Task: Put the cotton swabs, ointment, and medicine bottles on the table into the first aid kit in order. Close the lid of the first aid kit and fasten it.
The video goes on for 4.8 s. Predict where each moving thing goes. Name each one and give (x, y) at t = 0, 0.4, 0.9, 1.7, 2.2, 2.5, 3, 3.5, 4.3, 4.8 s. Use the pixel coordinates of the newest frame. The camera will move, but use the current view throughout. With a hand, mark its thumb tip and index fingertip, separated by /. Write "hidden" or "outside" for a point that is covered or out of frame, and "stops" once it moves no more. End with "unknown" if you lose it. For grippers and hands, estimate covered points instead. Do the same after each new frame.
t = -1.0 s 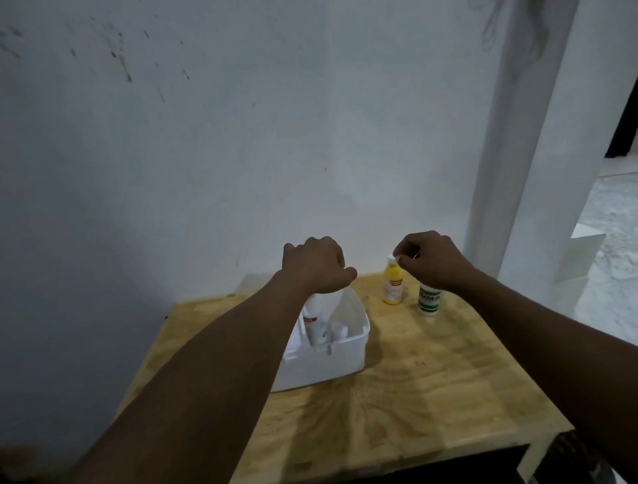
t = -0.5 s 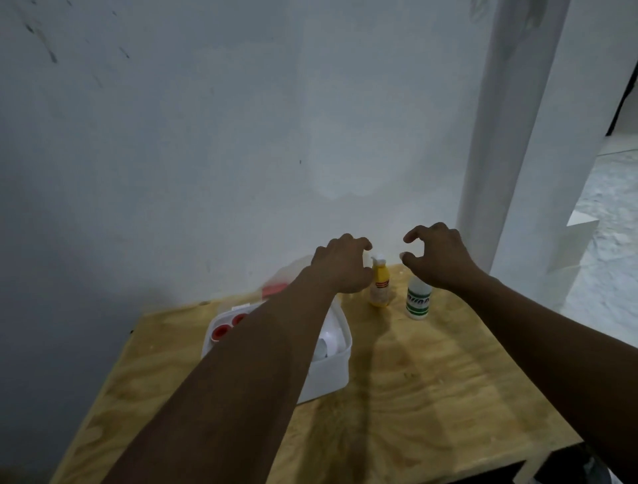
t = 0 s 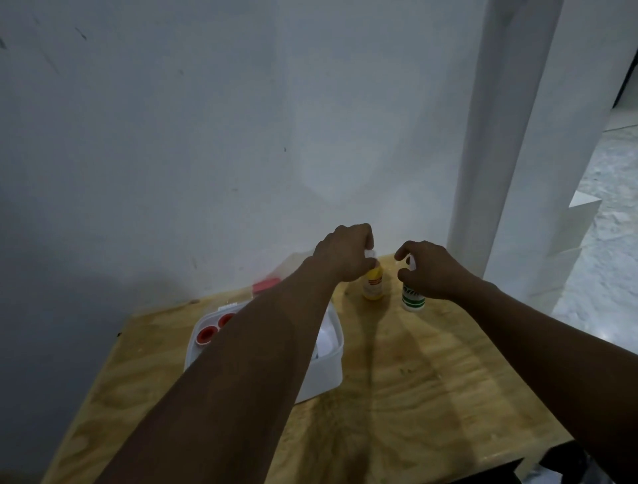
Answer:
yellow medicine bottle: (372, 277) (350, 260) (287, 271) (279, 336) (277, 349) (277, 350) (275, 351) (275, 344) stops
white medicine bottle with green label: (413, 289) (403, 263) (324, 258) (312, 320) (322, 331) (321, 338) (319, 337) stops
clear kit lid with red handle and latch: (274, 277) (274, 277) (274, 277) (274, 277) (274, 277) (274, 277) (274, 277) (274, 277) (270, 282) (259, 252)
left hand: (375, 262)/(369, 247) (350, 233)/(345, 224) (290, 229)/(283, 218) (283, 304)/(279, 289) (287, 334)/(281, 320) (286, 335)/(283, 322) (281, 339)/(280, 325) (237, 278)/(228, 288) (204, 310)/(205, 323) (186, 292)/(193, 295)
right hand: (398, 271)/(397, 254) (394, 243)/(402, 232) (309, 231)/(319, 217) (292, 308)/(299, 285) (305, 333)/(306, 314) (302, 328)/(304, 317) (304, 327)/(303, 322) (315, 263)/(326, 278) (314, 280)/(320, 289) (312, 266)/(310, 267)

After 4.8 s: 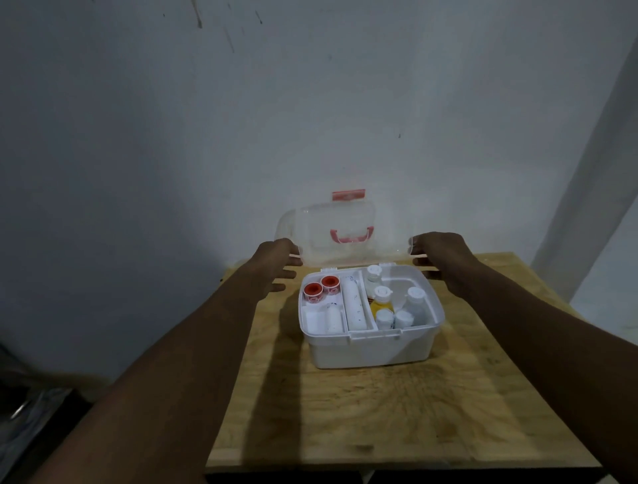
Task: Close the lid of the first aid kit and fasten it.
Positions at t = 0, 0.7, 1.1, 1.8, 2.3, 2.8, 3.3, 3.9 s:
yellow medicine bottle: (382, 305) (382, 305) (382, 305) (382, 305) (382, 305) (398, 255) (397, 244) (397, 244)
white first aid kit box: (371, 323) (371, 323) (371, 323) (371, 323) (371, 324) (386, 277) (386, 268) (386, 268)
clear kit lid with red handle and latch: (350, 230) (369, 293) (368, 294) (369, 301) (371, 296) (386, 249) (386, 243) (386, 243)
left hand: (299, 250)/(301, 255) (296, 258)/(299, 275) (338, 275)/(331, 256) (335, 264)/(319, 245) (317, 290)/(318, 289) (344, 249)/(340, 248) (355, 248)/(328, 224) (372, 272)/(363, 234)
right hand: (413, 247)/(408, 248) (426, 264)/(422, 268) (387, 295)/(387, 271) (380, 329)/(394, 259) (420, 295)/(418, 287) (427, 245)/(423, 246) (420, 248)/(451, 220) (398, 271)/(412, 234)

